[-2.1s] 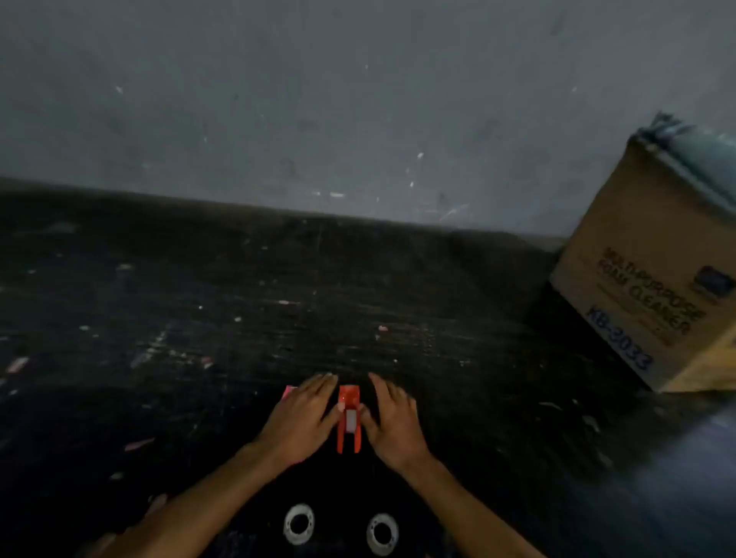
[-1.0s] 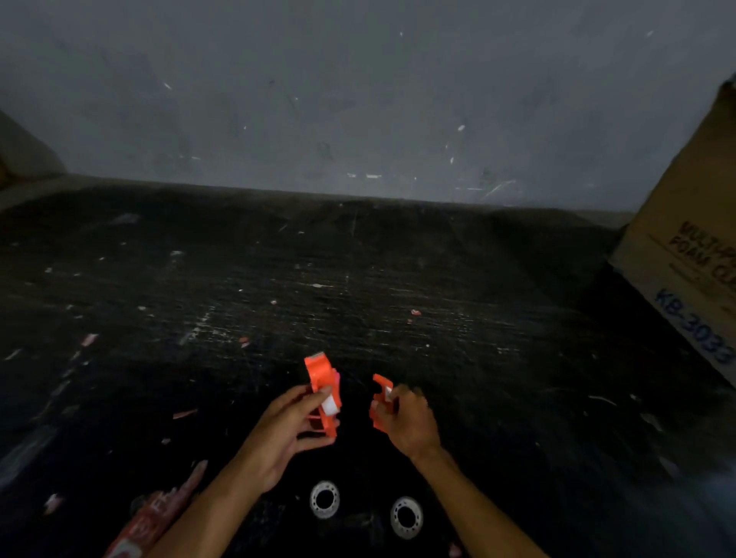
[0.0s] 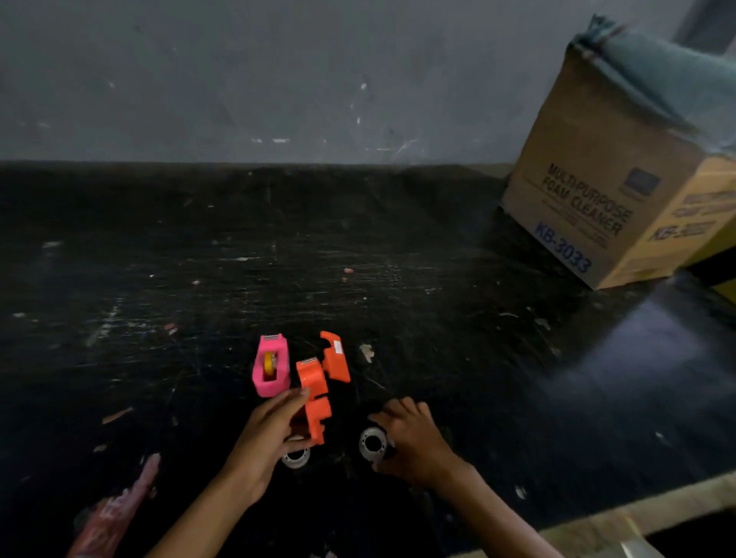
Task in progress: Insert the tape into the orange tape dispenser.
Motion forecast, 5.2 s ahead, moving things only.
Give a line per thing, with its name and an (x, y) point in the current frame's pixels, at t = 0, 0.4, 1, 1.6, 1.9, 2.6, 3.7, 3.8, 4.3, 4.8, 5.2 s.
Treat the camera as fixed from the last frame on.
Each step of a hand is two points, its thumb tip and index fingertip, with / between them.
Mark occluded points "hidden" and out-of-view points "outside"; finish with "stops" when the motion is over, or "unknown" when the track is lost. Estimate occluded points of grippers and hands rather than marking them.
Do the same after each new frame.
orange tape dispenser body: (314, 398) (315, 390) (287, 384) (266, 381) (277, 380) (307, 394) (318, 364) (318, 361) (312, 349) (309, 355) (311, 358)
orange dispenser side cover: (336, 358) (336, 358) (336, 358) (327, 349) (311, 368) (326, 395) (334, 369) (332, 366) (329, 356) (326, 360) (326, 363)
empty white tape core: (381, 419) (397, 436) stops
clear tape roll: (373, 443) (337, 394) (298, 396) (272, 392) (281, 392) (309, 412) (320, 384) (319, 380) (316, 370) (311, 372) (310, 381)
left hand: (309, 390)/(321, 391) (312, 388)/(322, 387) (285, 385)/(294, 381) (260, 380)/(275, 376) (272, 378)/(289, 373) (303, 394)/(311, 380) (311, 366)/(323, 350) (312, 360)/(317, 352) (308, 345)/(325, 332) (333, 360)/(327, 324) (326, 373)/(318, 321)
right hand: (379, 459)/(373, 414) (343, 414)/(336, 381) (307, 414)/(296, 379) (324, 359)/(329, 356) (315, 383)/(311, 356) (322, 420)/(322, 374) (329, 387)/(321, 351) (325, 385)/(315, 349) (314, 350)/(307, 342) (319, 301)/(315, 304) (316, 303)/(314, 313)

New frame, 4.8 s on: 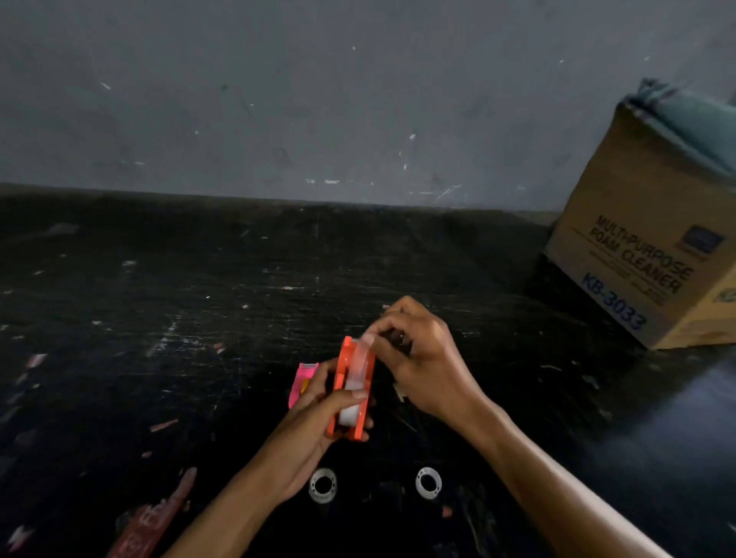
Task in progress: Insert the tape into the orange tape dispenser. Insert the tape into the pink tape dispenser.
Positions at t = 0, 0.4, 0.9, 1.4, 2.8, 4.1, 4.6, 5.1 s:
orange tape dispenser body: (350, 387) (352, 390) (359, 377) (373, 377) (361, 379) stops
orange dispenser side cover: (366, 394) (365, 397) (368, 384) (381, 386) stops
clear tape roll: (351, 404) (349, 413) (356, 387) (375, 389) (368, 390) stops
clear tape roll: (323, 486) (323, 486) (323, 486) (323, 486) (323, 486) (321, 486) (291, 455) (291, 412)
small tape spool hub: hidden hidden hidden hidden hidden (272, 469) (277, 457) (279, 412)
left hand: (373, 394)/(368, 358) (366, 406)/(360, 355) (369, 369)/(360, 374) (375, 379)/(381, 387) (298, 411)/(304, 398) (263, 470)/(271, 456) (276, 463)/(288, 443) (283, 417)/(293, 402)
right hand: (364, 335)/(360, 338) (360, 337)/(357, 346) (385, 378)/(373, 375) (382, 393)/(369, 385) (307, 379)/(312, 382) (304, 499)/(326, 466) (287, 473)/(291, 436) (288, 423)/(283, 397)

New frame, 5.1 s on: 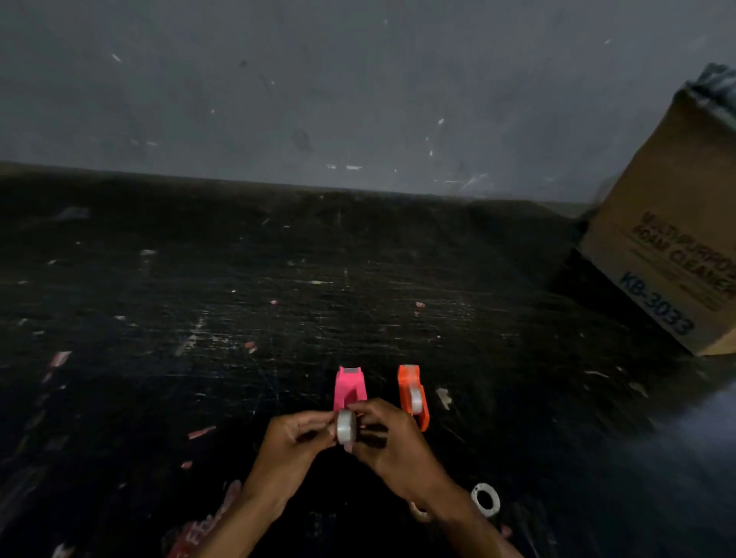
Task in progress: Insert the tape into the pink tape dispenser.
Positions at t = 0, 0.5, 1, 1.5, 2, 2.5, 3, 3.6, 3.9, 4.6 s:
clear tape roll: (346, 427) (346, 400) stops
yellowish tape roll: (421, 512) (421, 512) (421, 512) (421, 512) (421, 512) (421, 512) (421, 512) (421, 512) (421, 512) (416, 496)
left hand: (338, 432)/(348, 417) (342, 416)/(352, 388) (340, 420)/(345, 389) (340, 420)/(344, 387) (340, 420)/(347, 391) (340, 423)/(348, 390) (354, 418)/(357, 385) (349, 422)/(354, 406) (351, 417)/(355, 396) (440, 524)/(442, 467)
right hand: (344, 440)/(339, 412) (349, 408)/(343, 385) (351, 401)/(345, 385) (349, 400)/(342, 385) (350, 401)/(342, 386) (351, 405)/(342, 390) (357, 386)/(350, 386) (354, 362)/(351, 364) (351, 367)/(356, 364) (481, 496)/(475, 462)

